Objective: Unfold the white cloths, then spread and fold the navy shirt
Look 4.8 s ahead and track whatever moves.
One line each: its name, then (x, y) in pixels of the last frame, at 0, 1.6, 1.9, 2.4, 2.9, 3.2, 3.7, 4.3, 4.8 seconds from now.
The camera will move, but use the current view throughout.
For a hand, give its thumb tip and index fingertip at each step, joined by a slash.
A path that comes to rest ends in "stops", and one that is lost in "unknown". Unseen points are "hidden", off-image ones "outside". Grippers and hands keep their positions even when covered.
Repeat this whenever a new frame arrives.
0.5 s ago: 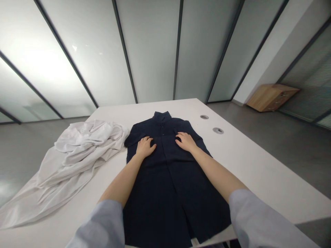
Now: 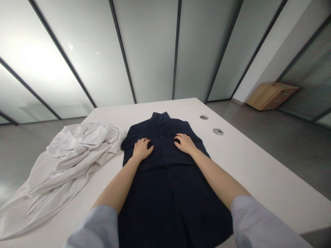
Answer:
left hand: (152, 146)/(150, 141) (126, 128)/(124, 126) (135, 126)/(137, 126) (144, 142)/(141, 137) (148, 142)/(144, 136) (148, 142)/(146, 135) (150, 143)/(146, 136) (148, 142)/(145, 140) (148, 140)/(145, 136)
right hand: (175, 142)/(174, 139) (175, 142)/(174, 139) (175, 142)/(174, 139) (175, 142)/(173, 139) (175, 142)/(174, 140) (177, 140)/(175, 137) (180, 137)/(182, 132) (181, 133)/(180, 133) (179, 138)/(179, 133)

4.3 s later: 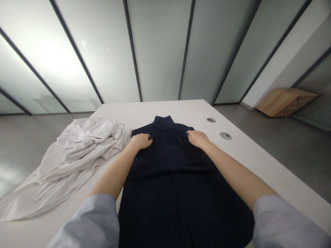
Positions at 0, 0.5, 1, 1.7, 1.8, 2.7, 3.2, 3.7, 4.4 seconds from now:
navy shirt: (173, 180) (173, 180) (172, 178) (171, 175) (171, 175) (170, 178) (169, 171) (168, 156) (168, 151)
left hand: (152, 141)/(149, 138) (153, 139)/(149, 135) (155, 130)/(153, 127) (153, 129)/(153, 124) (158, 131)/(155, 125) (163, 142)/(155, 134) (161, 133)/(156, 127) (159, 139)/(152, 132) (151, 147)/(147, 138)
right hand: (187, 134)/(185, 135) (184, 139)/(184, 135) (178, 129)/(176, 126) (177, 128)/(175, 126) (173, 131)/(174, 126) (174, 130)/(176, 125) (174, 142)/(178, 135) (173, 133)/(176, 127) (185, 145)/(187, 136)

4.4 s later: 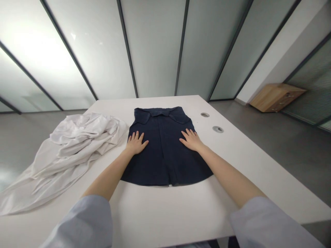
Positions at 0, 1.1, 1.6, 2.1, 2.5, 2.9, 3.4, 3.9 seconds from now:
navy shirt: (163, 145) (164, 144) (163, 143) (163, 143) (163, 144) (163, 146) (166, 161) (163, 136)
left hand: (147, 142)/(142, 134) (141, 147)/(130, 139) (135, 146)/(132, 140) (134, 148)/(128, 138) (133, 161)/(136, 151) (130, 160)/(131, 163) (60, 135)/(105, 138) (140, 126)/(136, 121)
right hand: (180, 139)/(182, 131) (194, 141)/(198, 137) (196, 142)/(198, 141) (196, 142)/(196, 140) (199, 156)/(194, 149) (204, 157)/(202, 162) (254, 133)/(229, 137) (186, 120)/(186, 118)

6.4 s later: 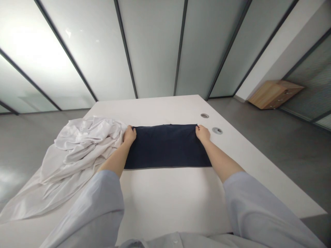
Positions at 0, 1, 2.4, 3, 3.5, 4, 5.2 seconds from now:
navy shirt: (167, 146) (166, 145) (164, 139) (163, 138) (166, 145) (165, 145) (166, 149)
left hand: (134, 129)/(132, 127) (154, 139)/(150, 133) (146, 148)/(143, 140) (151, 150)/(146, 146) (159, 144)/(159, 142) (149, 138)/(145, 135) (145, 134)/(147, 131)
right hand: (197, 127)/(196, 127) (178, 137)/(182, 131) (188, 144)/(192, 136) (178, 144)/(177, 140) (177, 131)/(180, 126) (181, 135)/(184, 134) (183, 138)/(179, 133)

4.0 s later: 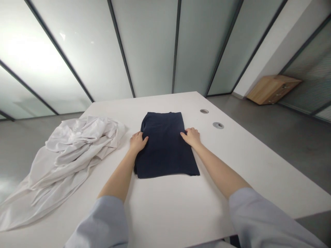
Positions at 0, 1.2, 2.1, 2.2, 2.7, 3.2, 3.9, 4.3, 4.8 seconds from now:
navy shirt: (165, 143) (166, 147) (166, 147) (166, 147) (162, 104) (162, 131) (161, 131) (162, 132) (161, 135)
left hand: (147, 136)/(144, 133) (144, 132)/(145, 129) (148, 140)/(148, 131) (147, 139)/(147, 131) (142, 103)/(143, 96) (142, 147)/(145, 137) (144, 142)/(144, 136) (143, 142)/(145, 135) (139, 133)/(140, 137)
right hand: (182, 132)/(184, 131) (184, 135)/(179, 129) (185, 137)/(179, 129) (186, 135)/(180, 129) (188, 95)/(184, 92) (185, 142)/(180, 139) (183, 136)/(179, 136) (183, 137)/(179, 136) (183, 131)/(185, 135)

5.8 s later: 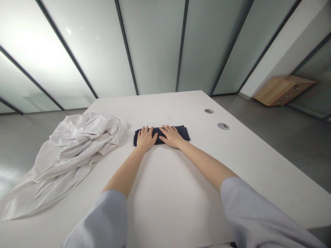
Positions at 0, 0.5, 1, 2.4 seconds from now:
navy shirt: (162, 135) (163, 136) (219, 122) (228, 122)
left hand: (156, 133)/(153, 127) (154, 134)/(144, 123) (145, 138)/(141, 131) (146, 141)/(144, 135)
right hand: (160, 136)/(159, 128) (166, 146)/(163, 136) (214, 125)/(219, 121) (181, 137)/(180, 133)

